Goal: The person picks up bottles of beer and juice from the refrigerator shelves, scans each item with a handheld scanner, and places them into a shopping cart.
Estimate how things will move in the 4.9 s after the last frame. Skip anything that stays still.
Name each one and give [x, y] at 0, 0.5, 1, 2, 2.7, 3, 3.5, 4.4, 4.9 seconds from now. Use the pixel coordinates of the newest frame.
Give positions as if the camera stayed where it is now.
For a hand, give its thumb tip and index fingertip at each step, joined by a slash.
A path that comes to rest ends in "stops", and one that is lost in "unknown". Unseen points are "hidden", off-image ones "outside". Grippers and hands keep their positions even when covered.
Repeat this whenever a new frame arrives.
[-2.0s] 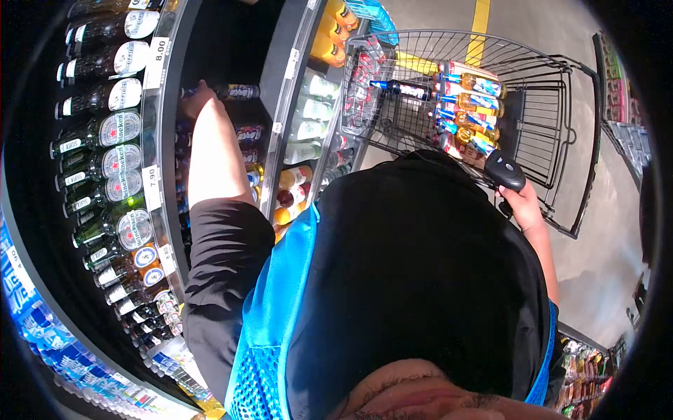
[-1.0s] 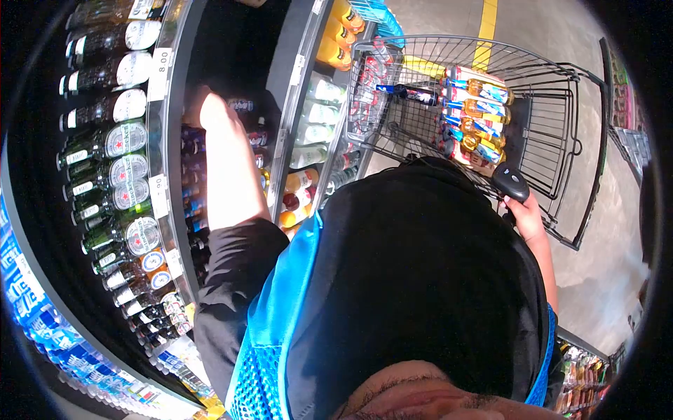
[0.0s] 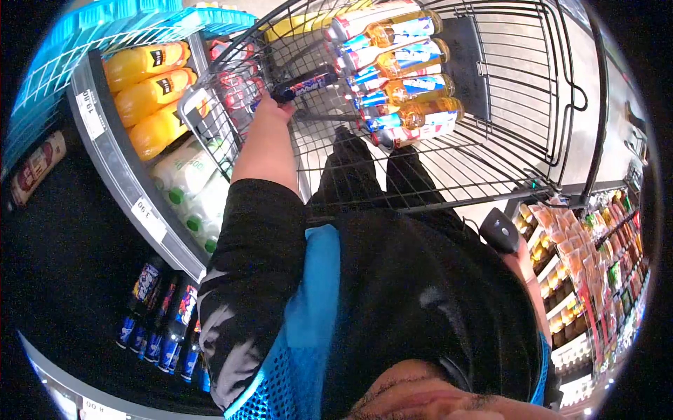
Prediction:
dark blue beer bottle: [308, 84] [271, 138] [375, 416] [173, 396] [154, 315] [153, 308] [153, 282] [161, 326] [161, 326]
black handheld barcode scanner: [500, 231] [513, 230] [506, 359] [536, 306] [533, 281] [532, 284] [541, 265] [555, 219] [553, 192]
wire shopping cart: [405, 94] [405, 94] [405, 94] [405, 94] [405, 94] [405, 94] [405, 94] [428, 89] [416, 66]
left hand: [262, 87]/[277, 92] [242, 159]/[237, 147] outside [173, 406]/[164, 405] [125, 338]/[130, 341] [126, 331]/[133, 335] [131, 301]/[131, 312] [360, 232]/[328, 201] [338, 203]/[306, 165]
right hand: [496, 251]/[494, 230] [508, 257]/[505, 239] [509, 359]/[498, 360] [530, 315]/[529, 304] [525, 297]/[524, 283] [523, 299]/[522, 285] [533, 280]/[532, 270] [550, 234]/[559, 211] [548, 211]/[556, 184]

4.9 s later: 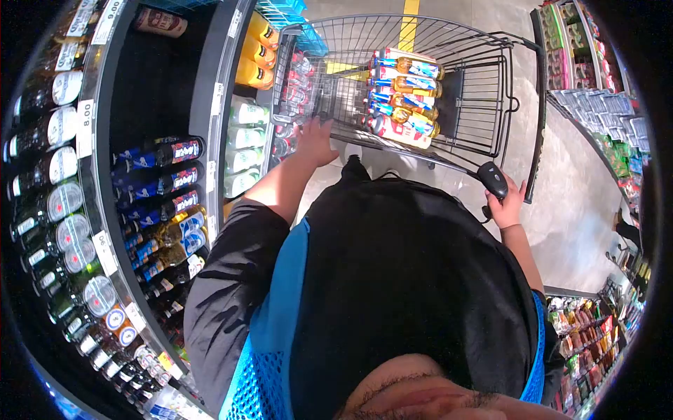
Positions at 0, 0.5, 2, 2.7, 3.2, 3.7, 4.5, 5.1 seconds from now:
golden beer bottle with blue label: [406, 118] [406, 118] [406, 118] [406, 118] [406, 118] [404, 127] [409, 112] [319, 75]
black handheld barcode scanner: [492, 180] [482, 167] [479, 162] [478, 161] [478, 162] [477, 161] [484, 162] [405, 100]
wire shopping cart: [412, 97] [408, 90] [406, 86] [409, 87] [411, 87] [415, 89] [422, 87] [413, 81]
left hand: [337, 153]/[328, 120] [335, 149]/[336, 116] [331, 145]/[333, 113] [329, 142]/[332, 111] [338, 133]/[333, 114] [378, 98]/[377, 106] [401, 78]/[396, 77] [252, 27]/[262, 0]
right hand: [488, 195]/[494, 174] [477, 176]/[492, 160] [471, 170]/[483, 163] [470, 170]/[483, 163] [470, 172]/[485, 162] [471, 173]/[485, 155] [479, 174]/[486, 161] [417, 129]/[406, 117]

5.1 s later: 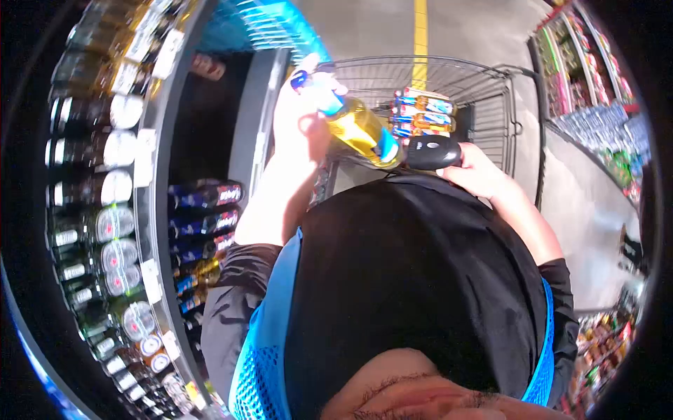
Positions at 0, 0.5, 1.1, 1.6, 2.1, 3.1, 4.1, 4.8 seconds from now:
golden beer bottle with blue label: [352, 124] [217, 145] [216, 155] [208, 156] stops
golden beer bottle with blue label: [425, 123] [425, 123] [425, 123] [425, 123] [425, 123] [427, 137] [428, 97] [424, 113]
black handheld barcode scanner: [432, 152] [450, 162] [468, 182] [468, 177] [484, 179] [520, 221] [513, 161] [483, 137]
left hand: [318, 92]/[317, 61] [226, 126]/[219, 127] [183, 134]/[166, 150] [163, 145]/[153, 154] [170, 139]/[149, 165] [395, 124]/[396, 131] [396, 71]/[393, 57] [380, 84]/[384, 67]
right hand: [443, 177]/[433, 167] [454, 180]/[448, 170] [470, 197]/[463, 187] [470, 192]/[466, 186] [484, 194]/[484, 191] [516, 233]/[516, 227] [515, 177]/[509, 166] [491, 157]/[489, 152]

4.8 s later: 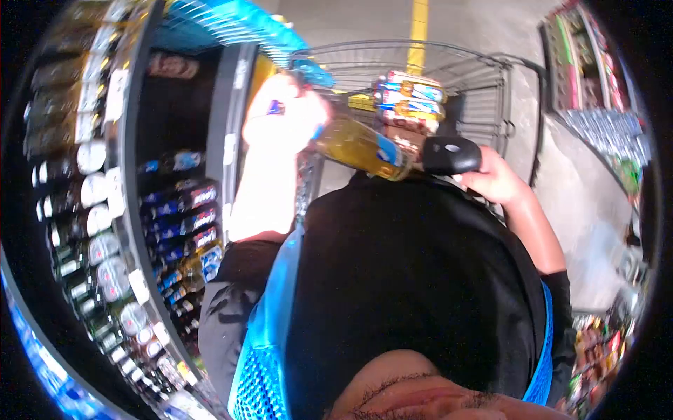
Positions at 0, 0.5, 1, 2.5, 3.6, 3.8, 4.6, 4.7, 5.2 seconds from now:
golden beer bottle with blue label: [355, 145] [167, 143] [175, 132] stops
golden beer bottle with blue label: [412, 108] [412, 108] [412, 108] [412, 108] [412, 108] [412, 108] [399, 114] [388, 120] [369, 156]
black handheld barcode scanner: [451, 155] [463, 152] [444, 157] [442, 159] [481, 191] [480, 190] [482, 182] [479, 176] [462, 172]
left hand: [296, 119]/[301, 97] [170, 137]/[150, 126] [155, 122]/[150, 124] [142, 127]/[138, 128] [363, 110]/[361, 110] [382, 95]/[386, 107] [361, 72]/[376, 76] [351, 60]/[370, 64] [288, 90]/[337, 73]
right hand: [457, 180]/[456, 174] [464, 172]/[461, 163] [445, 177]/[441, 167] [444, 175]/[440, 167] [477, 202]/[478, 194] [477, 199]/[478, 188] [481, 199]/[478, 192] [479, 195]/[474, 185] [471, 192]/[457, 186]

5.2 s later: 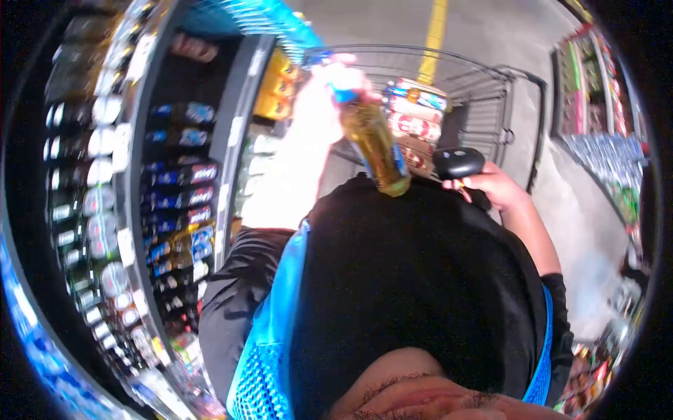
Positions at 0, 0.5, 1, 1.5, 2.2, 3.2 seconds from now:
golden beer bottle with blue label: [371, 139] [217, 138] [189, 145] stops
black handheld barcode scanner: [457, 163] [468, 166] [460, 169] [457, 170] [486, 185] [467, 226]
left hand: [308, 64]/[352, 59] [195, 135]/[187, 120] [168, 142]/[161, 142] [164, 139]/[156, 146] [244, 127]/[209, 126] [386, 87]/[397, 92]
right hand: [465, 181]/[452, 177] [471, 182]/[463, 175] [462, 188]/[458, 176] [459, 186]/[455, 175] [485, 196]/[481, 195] [459, 236]/[463, 229]

